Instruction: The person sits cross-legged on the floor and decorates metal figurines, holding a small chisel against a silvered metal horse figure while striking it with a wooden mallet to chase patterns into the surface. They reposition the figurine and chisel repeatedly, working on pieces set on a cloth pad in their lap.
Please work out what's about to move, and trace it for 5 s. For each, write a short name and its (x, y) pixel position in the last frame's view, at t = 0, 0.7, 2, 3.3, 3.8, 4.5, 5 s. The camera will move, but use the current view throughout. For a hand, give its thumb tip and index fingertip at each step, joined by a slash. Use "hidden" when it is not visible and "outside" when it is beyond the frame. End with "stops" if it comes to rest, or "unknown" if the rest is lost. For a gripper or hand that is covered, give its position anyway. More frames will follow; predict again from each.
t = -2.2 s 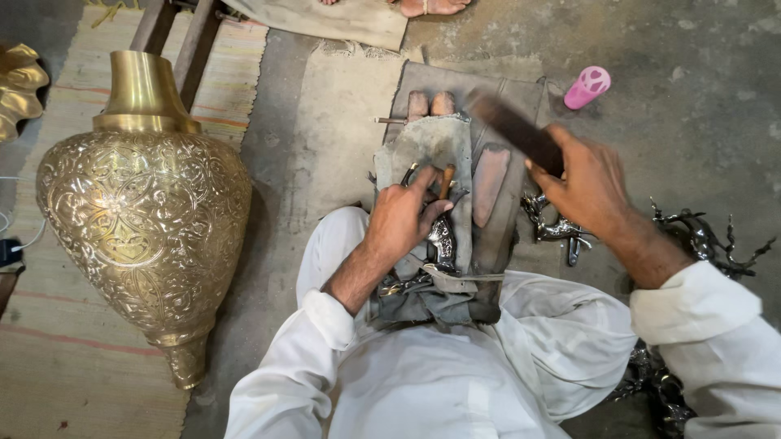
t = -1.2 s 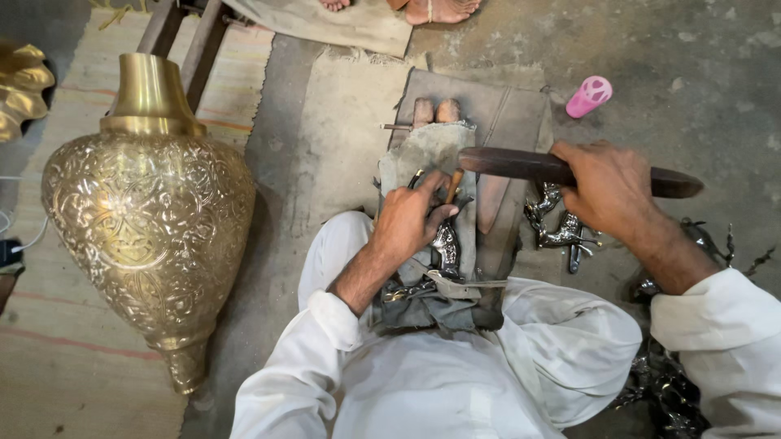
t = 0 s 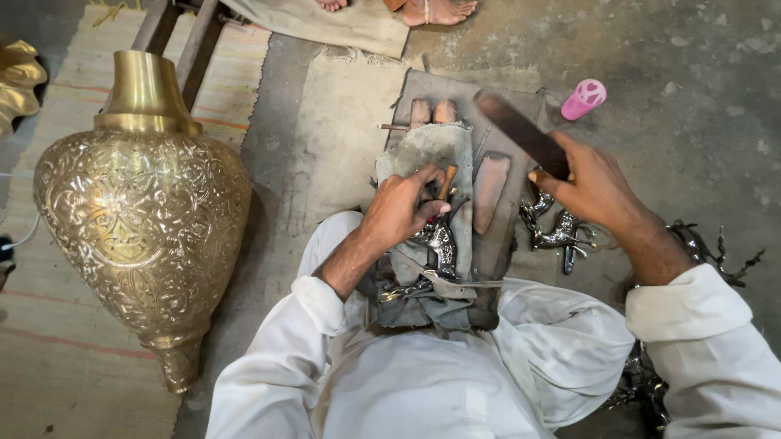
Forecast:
dark wooden mallet stick: (542, 149) (560, 169) (535, 178) (532, 223) (522, 274) (523, 274) (537, 213)
small chisel with brown handle: (445, 187) (442, 183) (449, 184) (391, 172) (406, 170) (421, 205) (433, 209)
left hand: (447, 207)/(440, 178) (448, 206)/(438, 174) (448, 206)/(450, 177) (405, 184)/(396, 164) (419, 184)/(408, 156) (434, 220)/(422, 189) (444, 219)/(431, 192)
right hand: (535, 180)/(547, 156) (545, 184)/(533, 151) (535, 200)/(535, 181) (509, 246)/(513, 234) (494, 278)/(498, 267) (494, 276)/(498, 264) (523, 229)/(543, 215)

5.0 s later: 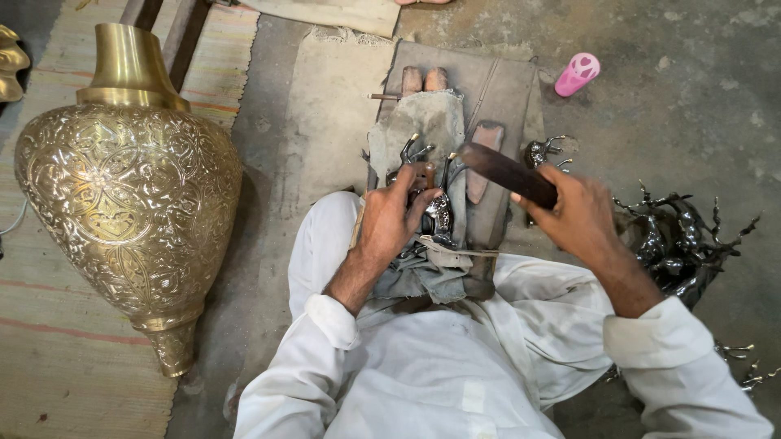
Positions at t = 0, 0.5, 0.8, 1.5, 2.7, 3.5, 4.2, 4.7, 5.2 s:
dark wooden mallet stick: (532, 185) (567, 142) (566, 141) (577, 145) (563, 149) (561, 165) (542, 199) (568, 184) (570, 185)
small chisel with brown handle: (427, 182) (429, 181) (433, 178) (432, 180) (436, 182) (396, 179) (438, 188) stops
left hand: (438, 191)/(424, 165) (439, 192)/(425, 173) (439, 194)/(426, 170) (440, 195)/(430, 170) (440, 199)/(433, 171) (407, 185)/(393, 160) (439, 206)/(438, 180) stops
right hand: (519, 202)/(539, 188) (548, 166)/(536, 132) (551, 161)/(541, 126) (564, 162)/(553, 137) (552, 164)/(547, 137) (559, 185)/(570, 165) (535, 218)/(546, 192) (566, 201)/(551, 162) (563, 200)/(556, 168)

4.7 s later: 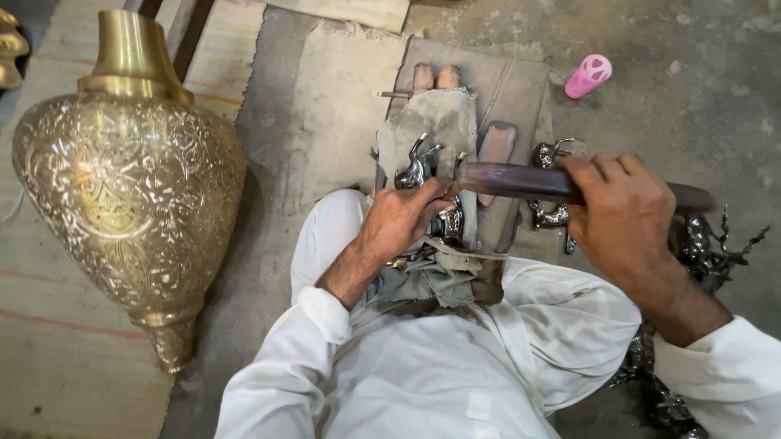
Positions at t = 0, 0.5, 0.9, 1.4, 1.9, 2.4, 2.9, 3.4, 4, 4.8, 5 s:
dark wooden mallet stick: (581, 188) (583, 189) (589, 195) (584, 194) (593, 198) (569, 219) (563, 186) (601, 176) (578, 165) (584, 183) (574, 184)
small chisel with brown handle: (448, 194) (450, 192) (454, 193) (458, 194) (460, 196) (401, 177) (433, 194) (436, 196) (438, 193) (394, 184) (415, 189)
left hand: (451, 207)/(446, 180) (450, 206)/(452, 180) (445, 207)/(452, 182) (441, 208)/(458, 182) (439, 210)/(463, 184) (414, 187)/(408, 158) (432, 205)/(429, 185) (434, 204)/(432, 184) (434, 204)/(434, 183) (406, 191)/(392, 172) (422, 201)/(415, 181)
right hand: (578, 205)/(565, 165) (575, 204)/(569, 171) (583, 209)/(580, 176) (580, 210)/(584, 175) (581, 215)/(594, 183) (564, 241)/(573, 210) (560, 194)/(567, 165) (585, 183)/(558, 153) (584, 184)/(570, 145) (574, 206)/(568, 170) (560, 203)/(556, 170)

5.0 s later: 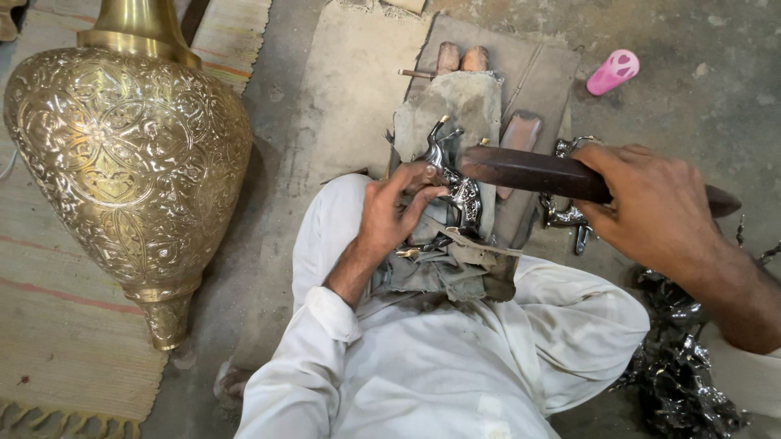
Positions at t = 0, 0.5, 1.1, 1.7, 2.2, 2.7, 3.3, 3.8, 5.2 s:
dark wooden mallet stick: (598, 182) (591, 147) (620, 135) (592, 118) (612, 134) (622, 147) (627, 156) (620, 166) (607, 129)
small chisel with brown handle: (428, 177) (430, 173) (426, 174) (436, 174) (442, 173) (445, 179) (445, 188) (419, 176) (414, 196)
left hand: (435, 190)/(429, 169) (428, 187)/(427, 158) (430, 187)/(432, 166) (429, 184)/(432, 163) (432, 186)/(438, 163) (429, 190)/(445, 169) (426, 192)/(449, 167) (431, 183)/(418, 162) (440, 193)/(429, 172)
right hand: (580, 202)/(580, 167) (581, 168)/(571, 124) (597, 138)/(570, 114) (589, 138)/(585, 110) (594, 162)/(584, 112) (606, 149)/(591, 133) (609, 177)/(594, 139) (603, 184)/(594, 144) (570, 136)/(550, 120)

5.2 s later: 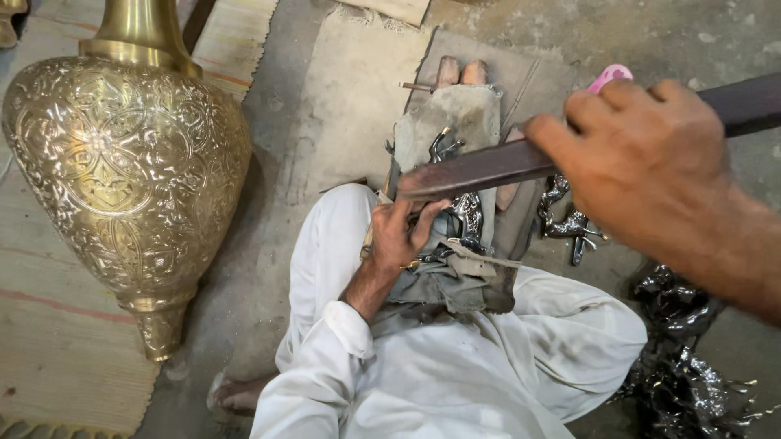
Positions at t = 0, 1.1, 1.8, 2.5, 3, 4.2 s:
dark wooden mallet stick: (604, 144) (592, 150) (597, 156) (612, 144) (611, 147) (620, 141)
small chisel with brown handle: (412, 206) (411, 210) (426, 197) (421, 209) (422, 206) (419, 184)
left hand: (438, 204)/(427, 183) (431, 205)/(426, 186) (447, 203)/(436, 189) (445, 206)/(433, 193) (445, 204)/(431, 189) (433, 190)/(416, 171)
right hand: (568, 150)/(549, 135) (569, 149)/(559, 140) (574, 185)/(565, 138) (586, 164)/(568, 134) (582, 147)/(582, 137) (603, 156)/(588, 127)

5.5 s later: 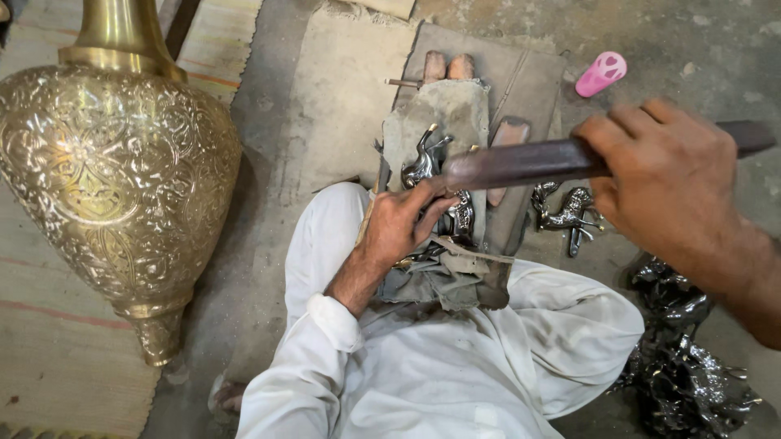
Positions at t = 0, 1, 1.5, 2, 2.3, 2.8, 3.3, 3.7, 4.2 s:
dark wooden mallet stick: (608, 155) (579, 234) (511, 315) (511, 313) (514, 313) (509, 319) (545, 274) (542, 260) (578, 186)
small chisel with brown handle: (439, 190) (403, 207) (404, 198) (402, 199) (402, 197) (395, 198) (417, 158) (459, 166) (467, 170)
left hand: (448, 202)/(442, 180) (417, 211)/(402, 195) (422, 206)/(409, 187) (419, 208)/(408, 192) (421, 203)/(408, 184) (414, 202)/(402, 185) (427, 178)/(425, 145) (455, 189)/(461, 153) (458, 189)/(471, 157)
right hand: (598, 178)/(584, 138) (547, 228)/(552, 221) (477, 250)/(489, 238) (482, 262)/(485, 256) (480, 254)/(490, 247) (472, 262)/(487, 254) (532, 249)/(518, 250) (525, 267)/(522, 248) (545, 214)/(560, 191)

